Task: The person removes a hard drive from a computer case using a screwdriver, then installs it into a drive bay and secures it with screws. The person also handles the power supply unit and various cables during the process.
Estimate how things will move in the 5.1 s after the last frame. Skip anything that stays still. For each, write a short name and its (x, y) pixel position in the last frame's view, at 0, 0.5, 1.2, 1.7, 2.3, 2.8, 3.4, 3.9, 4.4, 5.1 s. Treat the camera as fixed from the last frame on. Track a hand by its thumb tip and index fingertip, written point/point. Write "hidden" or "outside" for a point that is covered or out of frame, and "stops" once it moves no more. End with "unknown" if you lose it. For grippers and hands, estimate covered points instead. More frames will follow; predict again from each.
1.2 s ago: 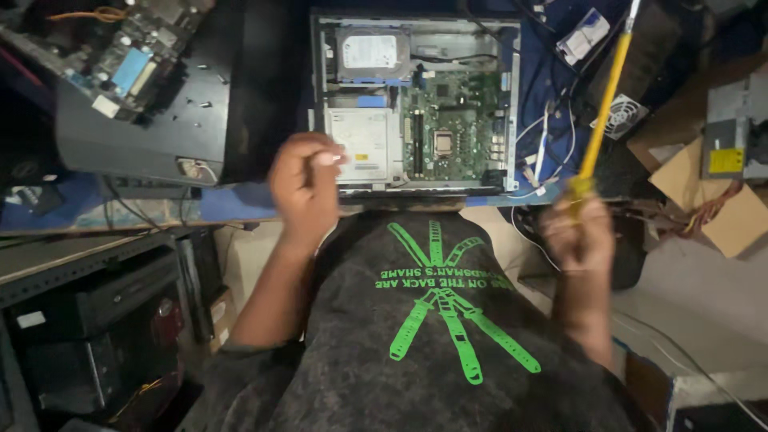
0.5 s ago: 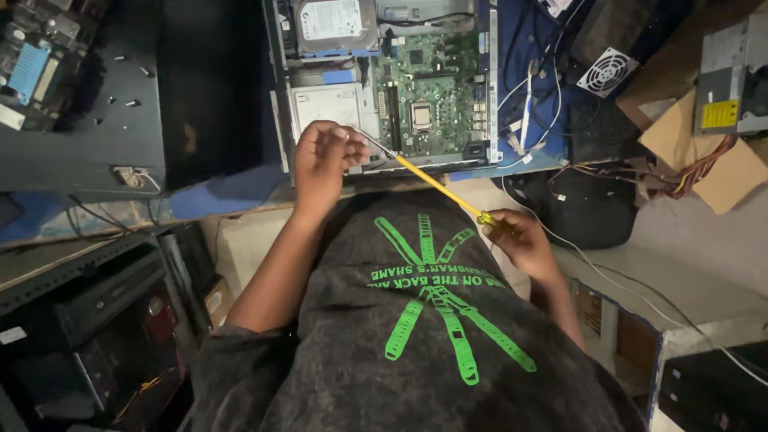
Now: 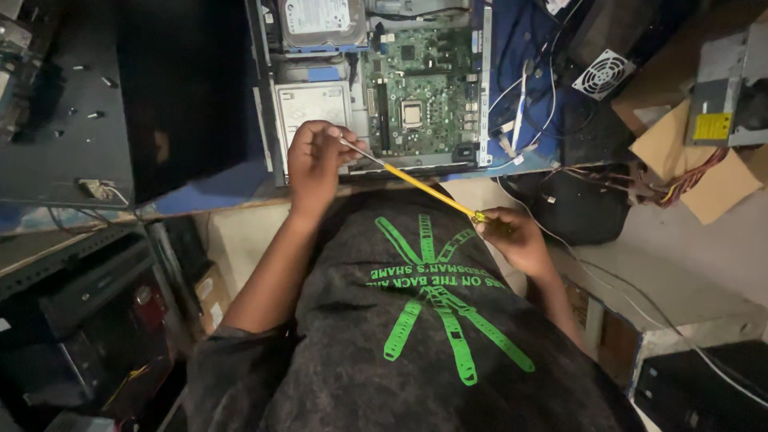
long yellow screwdriver: (430, 190) (449, 166) (454, 158) (457, 135) (449, 147) (448, 151) (515, 144) (566, 149) (574, 53) (544, 21)
left hand: (332, 132)/(335, 132) (354, 110)/(356, 109) (362, 119)/(359, 112) (361, 116)/(361, 106) (346, 109)/(350, 102) (345, 112)/(349, 106) (345, 125)/(349, 122) (414, 143)/(416, 133) (368, 128)/(370, 114) (368, 124)/(368, 108)
right hand: (480, 231)/(478, 219) (511, 197)/(504, 197) (521, 185)/(508, 191) (521, 169)/(508, 175) (519, 176)/(506, 181) (516, 178)/(504, 183) (596, 162)/(599, 151) (644, 160)/(651, 140) (609, 67)/(626, 52) (564, 27)/(573, 5)

